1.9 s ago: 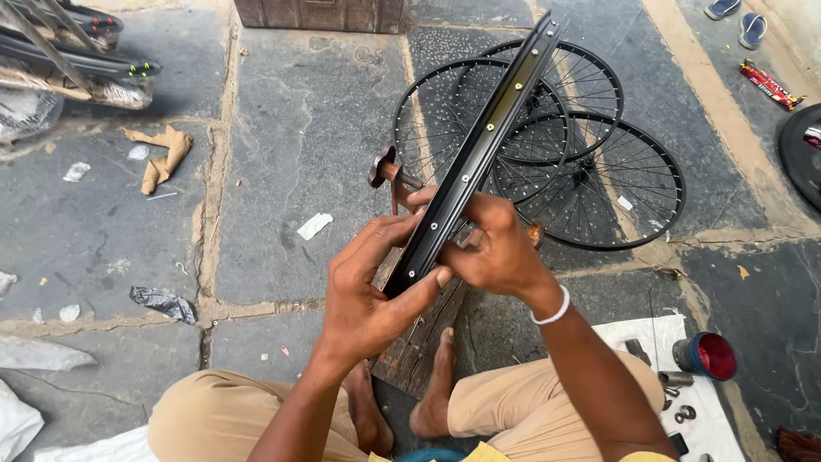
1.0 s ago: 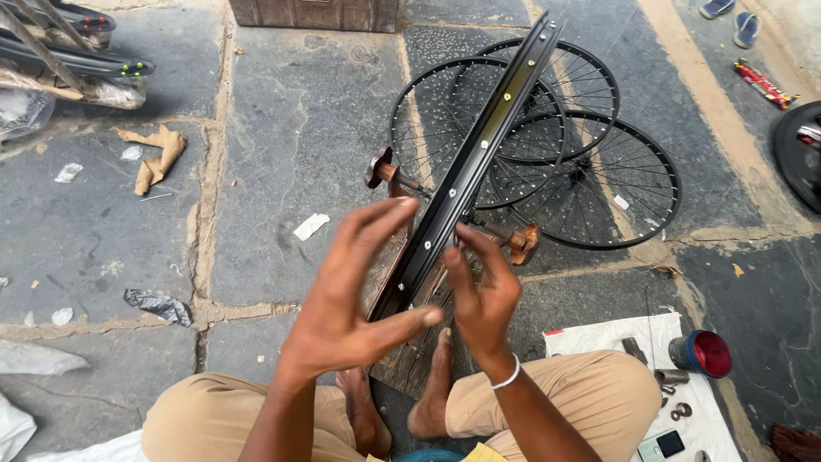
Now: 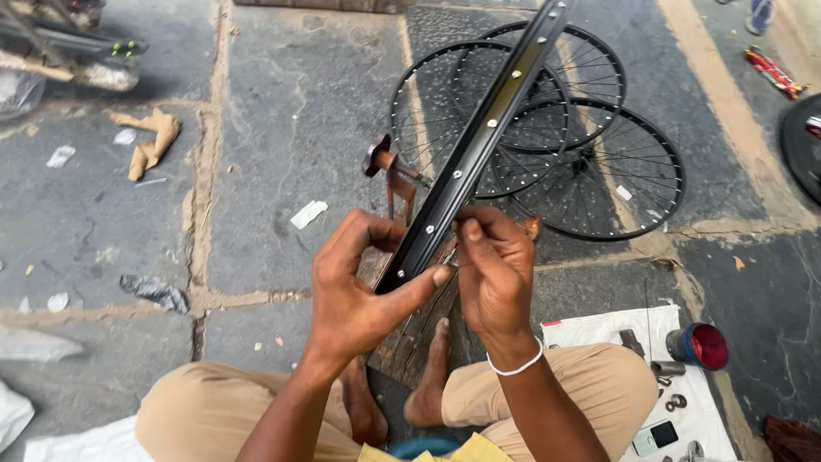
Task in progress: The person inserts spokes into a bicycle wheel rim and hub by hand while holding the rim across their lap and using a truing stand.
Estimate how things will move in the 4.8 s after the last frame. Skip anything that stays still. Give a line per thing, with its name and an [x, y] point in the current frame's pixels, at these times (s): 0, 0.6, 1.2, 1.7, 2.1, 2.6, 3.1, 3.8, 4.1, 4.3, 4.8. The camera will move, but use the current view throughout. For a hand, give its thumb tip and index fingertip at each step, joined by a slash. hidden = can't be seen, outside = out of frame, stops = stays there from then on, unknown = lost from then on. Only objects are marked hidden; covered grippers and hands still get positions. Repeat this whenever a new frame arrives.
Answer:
black spoked bicycle wheel: [467, 159] [463, 165] [470, 165] [467, 168] [466, 160] [476, 176] [462, 176] [475, 169] [473, 166] stops
left hand: [441, 277]/[404, 248] [435, 285]/[426, 219] [439, 274]/[407, 204] [441, 283]/[422, 228] [441, 279]/[415, 222] [431, 320]/[425, 212] [432, 285]/[404, 231] [436, 285]/[417, 228] [433, 280]/[409, 220] [430, 290]/[420, 219] [438, 270]/[406, 216]
right hand: [471, 232]/[459, 217] [420, 263]/[449, 238] [433, 235]/[465, 225] [436, 251]/[446, 212] [443, 252]/[441, 227] [439, 269]/[446, 244] [444, 263]/[438, 223] [448, 254]/[467, 205] [418, 239]/[447, 216] [418, 253]/[447, 233] [437, 251]/[460, 225]

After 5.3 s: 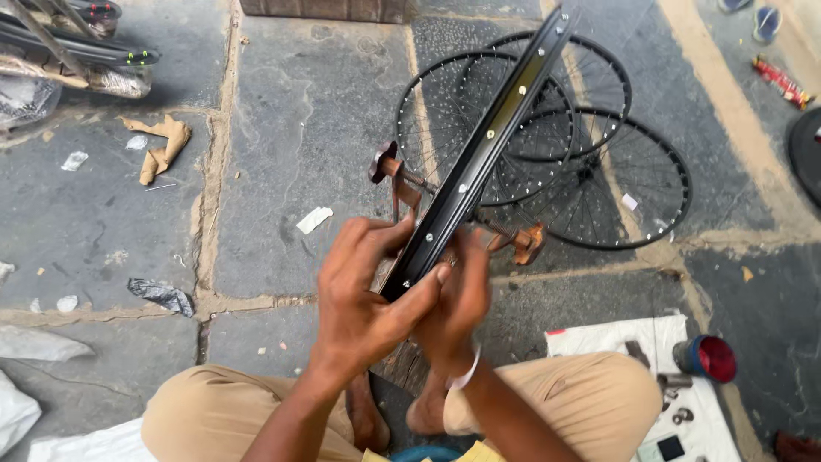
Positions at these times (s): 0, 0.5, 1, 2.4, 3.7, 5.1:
black spoked bicycle wheel: [473, 171] [472, 179] [471, 174] [480, 176] [491, 178] [480, 167]
small metal spoke wrench: [453, 260] [457, 261] hidden [469, 258] [490, 240] [473, 249]
left hand: [439, 272]/[411, 216] [436, 281]/[405, 216] [438, 284]/[415, 216] [443, 284]/[421, 216] [438, 301]/[418, 219] [442, 283]/[425, 213]
right hand: [429, 274]/[439, 244] [428, 242]/[454, 221] [442, 251]/[429, 207] [430, 242]/[455, 217] [466, 237]/[460, 206] [434, 248]/[446, 207]

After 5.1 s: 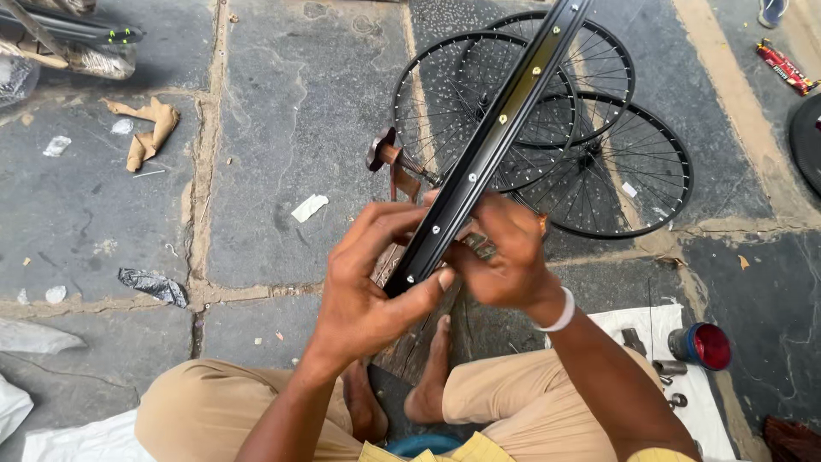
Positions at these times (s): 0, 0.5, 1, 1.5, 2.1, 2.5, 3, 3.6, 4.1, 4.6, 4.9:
black spoked bicycle wheel: [485, 157] [479, 163] [495, 167] [488, 169] [485, 166] [484, 160] [493, 162] [488, 175] [477, 182] [478, 172] [486, 174]
small metal spoke wrench: [477, 243] [470, 247] [468, 254] [466, 260] [466, 249] [476, 256] [479, 249] [482, 242] [475, 251] [467, 261] [459, 268]
left hand: [445, 278]/[426, 205] [443, 280]/[427, 204] [446, 290]/[435, 216] [449, 287]/[424, 196] [445, 281]/[412, 211] [446, 288]/[430, 209] [440, 291]/[404, 212] [451, 289]/[433, 217] [452, 292]/[426, 250] [443, 299]/[428, 232] [448, 291]/[418, 230]
right hand: [437, 241]/[450, 199] [442, 241]/[449, 199] [439, 291]/[466, 245] [451, 265]/[468, 224] [434, 246]/[454, 201] [446, 255]/[457, 207] [416, 255]/[436, 207] [480, 245]/[501, 219] [456, 271]/[426, 225] [450, 273]/[469, 231] [439, 262]/[465, 238]

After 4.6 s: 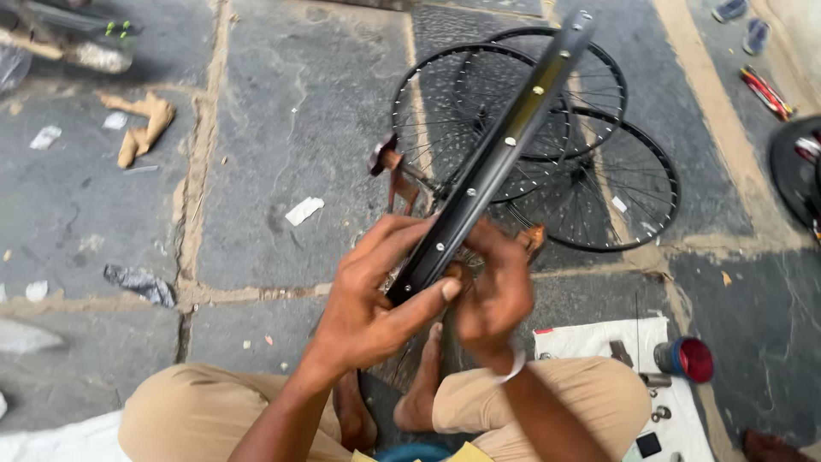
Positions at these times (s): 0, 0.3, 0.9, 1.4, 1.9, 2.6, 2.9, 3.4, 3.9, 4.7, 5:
black spoked bicycle wheel: [485, 175] [492, 177] [495, 192] [495, 179] [490, 177] [494, 172] [496, 169] [505, 180] [498, 172] stops
small metal spoke wrench: [470, 261] [462, 267] [495, 246] [485, 245] [469, 249] [469, 254] [481, 247] hidden hidden [480, 254] [486, 247]
left hand: [449, 294]/[436, 229] [453, 288]/[426, 228] [394, 252]/[393, 238] [459, 294]/[447, 208] [454, 286]/[429, 221] [460, 278]/[429, 210] [458, 284]/[439, 207] [457, 291]/[445, 219] [462, 279]/[432, 215] [462, 283]/[428, 216] [455, 298]/[443, 210]
right hand: [453, 272]/[473, 232] [444, 261]/[468, 239] [458, 228]/[469, 210] [488, 262]/[498, 234] [445, 249]/[448, 210] [447, 254]/[470, 222] [456, 242]/[468, 202] [445, 288]/[459, 256] [452, 257]/[471, 233] [458, 271]/[476, 217] [456, 278]/[467, 249]

